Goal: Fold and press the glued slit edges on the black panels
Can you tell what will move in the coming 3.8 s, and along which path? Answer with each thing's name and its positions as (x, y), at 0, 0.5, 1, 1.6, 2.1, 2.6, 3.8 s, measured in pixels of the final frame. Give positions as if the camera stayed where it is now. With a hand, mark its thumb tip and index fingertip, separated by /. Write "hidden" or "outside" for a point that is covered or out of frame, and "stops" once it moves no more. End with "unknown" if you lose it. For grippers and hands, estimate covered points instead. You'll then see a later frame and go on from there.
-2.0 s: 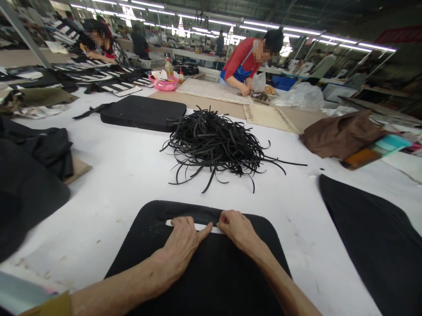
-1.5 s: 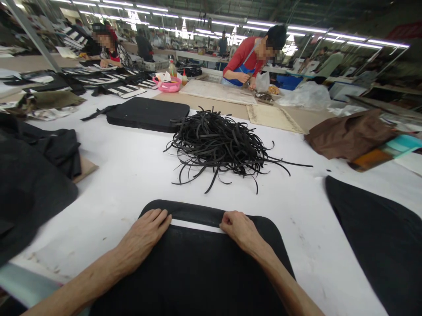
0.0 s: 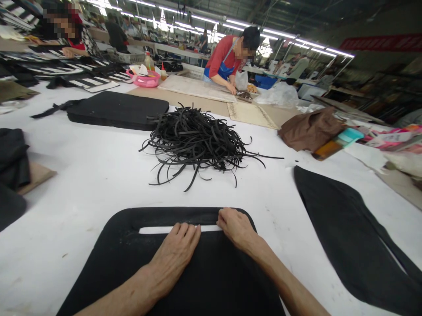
left hand: (185, 240)/(200, 227) (192, 237)/(211, 224) (193, 236)/(214, 223) (195, 237)/(217, 224) (199, 240)/(220, 224) (182, 240)/(201, 220) (178, 281)/(185, 234)
right hand: (222, 220)/(222, 225) (222, 222)/(223, 225) (229, 220)/(228, 220) (230, 222)/(232, 223) (233, 220)/(230, 221) (236, 220)/(234, 224) (200, 257)/(196, 233)

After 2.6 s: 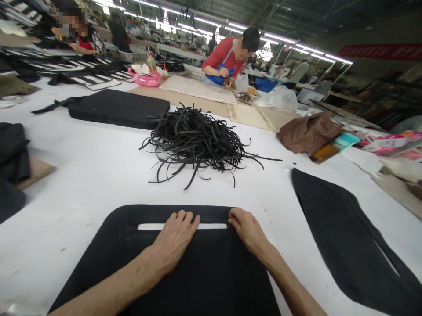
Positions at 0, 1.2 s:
left hand: (180, 238)/(199, 219) (175, 277)/(183, 232)
right hand: (234, 219)/(231, 223) (197, 255)/(194, 231)

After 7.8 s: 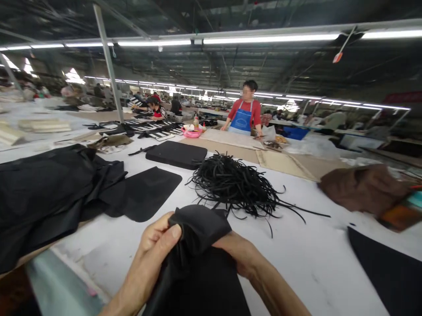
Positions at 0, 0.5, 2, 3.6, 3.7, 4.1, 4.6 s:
black fabric panel with slit: (198, 263) (193, 278) outside outside (224, 315) outside outside
left hand: (183, 225)/(184, 219) (134, 266)/(139, 258) (173, 251)/(169, 253) outside (186, 287)/(198, 279) (206, 253)/(206, 254) (203, 254)/(195, 258)

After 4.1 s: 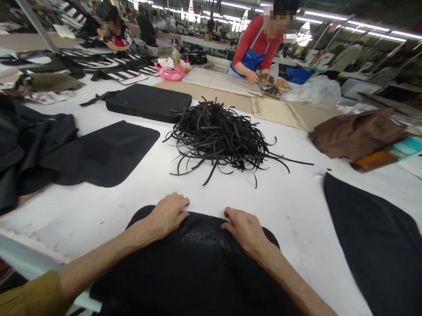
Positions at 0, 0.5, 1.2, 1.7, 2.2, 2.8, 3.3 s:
black fabric panel with slit: (194, 270) (196, 273) (197, 269) (202, 277) (204, 278) (203, 266) (198, 262)
left hand: (187, 212)/(187, 212) (182, 214)/(174, 219) (187, 200)/(180, 206) (156, 216)/(160, 206) (152, 215)/(155, 216) (158, 198)/(157, 198) (160, 213)/(160, 214)
right hand: (226, 225)/(226, 221) (224, 229)/(227, 228) (234, 215)/(238, 221) (272, 241)/(266, 234) (272, 234)/(275, 244) (273, 229)/(274, 229) (274, 246)/(268, 244)

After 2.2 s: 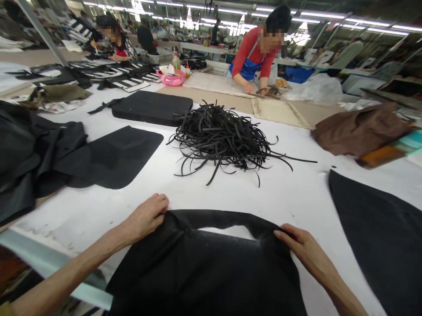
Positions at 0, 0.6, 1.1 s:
black fabric panel with slit: (211, 274) (210, 262) (204, 258)
left hand: (159, 214)/(162, 215) (164, 197)/(163, 197) (167, 212)/(166, 213)
right hand: (277, 231)/(281, 241) (278, 226)/(280, 227) (279, 243)/(273, 241)

